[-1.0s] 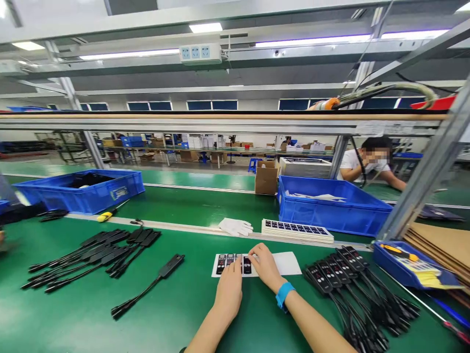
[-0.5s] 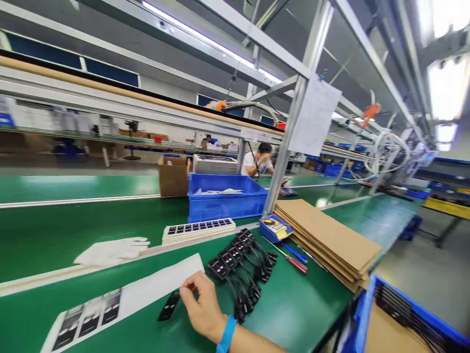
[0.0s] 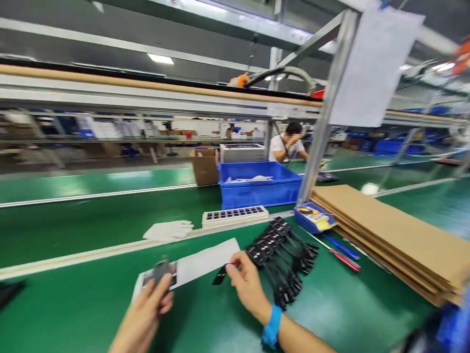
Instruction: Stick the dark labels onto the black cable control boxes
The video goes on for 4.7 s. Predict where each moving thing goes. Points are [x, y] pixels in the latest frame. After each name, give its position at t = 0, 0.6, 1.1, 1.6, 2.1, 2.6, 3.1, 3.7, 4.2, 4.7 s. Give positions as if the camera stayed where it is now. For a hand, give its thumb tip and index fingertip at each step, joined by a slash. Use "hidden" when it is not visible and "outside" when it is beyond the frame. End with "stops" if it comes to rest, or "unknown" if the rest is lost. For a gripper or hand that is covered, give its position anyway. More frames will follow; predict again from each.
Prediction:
black cable control box: [162, 273] [216, 298] [217, 300] [218, 301] [217, 301] [214, 300] [210, 300] [245, 249] [256, 256] [256, 256]
dark button label: [220, 276] [220, 297] [220, 298] [220, 299] [220, 300] [215, 300] [210, 300] [246, 249] [256, 256] [256, 256]
dark button label: [169, 276] [169, 276] [169, 276] [169, 276] [169, 276] [169, 276] [169, 276] [169, 276] [169, 276] [181, 278]
left hand: [173, 277]/[176, 275] [222, 324]/[221, 288] [223, 321]/[223, 289] [224, 321]/[224, 289] [224, 320]/[223, 291] [209, 291]/[217, 292] [212, 291]/[214, 290] [215, 306]/[214, 277] [162, 313]/[177, 287] [153, 288]/[164, 273]
right hand: [227, 265]/[229, 266] [220, 279]/[223, 283] [218, 282]/[220, 285] [216, 283]/[220, 285] [217, 283]/[226, 273] [214, 296]/[210, 285] [214, 293]/[206, 281] [248, 254]/[244, 242] [212, 253]/[206, 253] [199, 261]/[198, 268]

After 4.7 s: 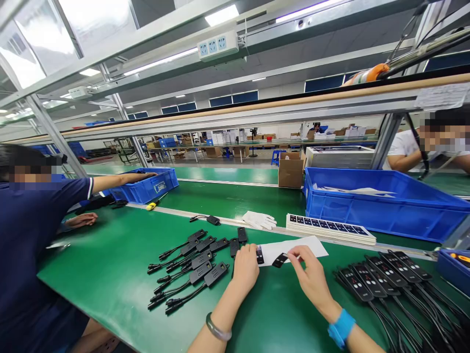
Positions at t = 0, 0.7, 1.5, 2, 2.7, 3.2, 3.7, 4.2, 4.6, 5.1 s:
black cable control box: [242, 235] [249, 237] [310, 301] [311, 301] [310, 301] [304, 295] [303, 294] [344, 268] [354, 283] [354, 283]
dark button label: [280, 260] [309, 279] [311, 301] [313, 301] [312, 301] [304, 293] [303, 293] [344, 268] [354, 283] [354, 283]
dark button label: [259, 255] [259, 255] [259, 255] [259, 255] [259, 255] [259, 255] [259, 255] [259, 255] [259, 255] [272, 252]
left hand: [250, 256]/[256, 249] [253, 244]/[244, 228] [322, 329]/[315, 295] [320, 326]/[316, 296] [321, 329]/[316, 298] [300, 285]/[308, 292] [306, 291]/[305, 287] [307, 302]/[300, 271] [304, 305]/[294, 268] unknown
right hand: [291, 254]/[288, 259] [320, 276]/[319, 276] [311, 284]/[311, 289] [311, 284]/[312, 290] [311, 286]/[312, 291] [300, 302]/[299, 280] [305, 291]/[296, 273] [350, 279]/[342, 260] [289, 252]/[281, 250] [282, 245]/[280, 249]

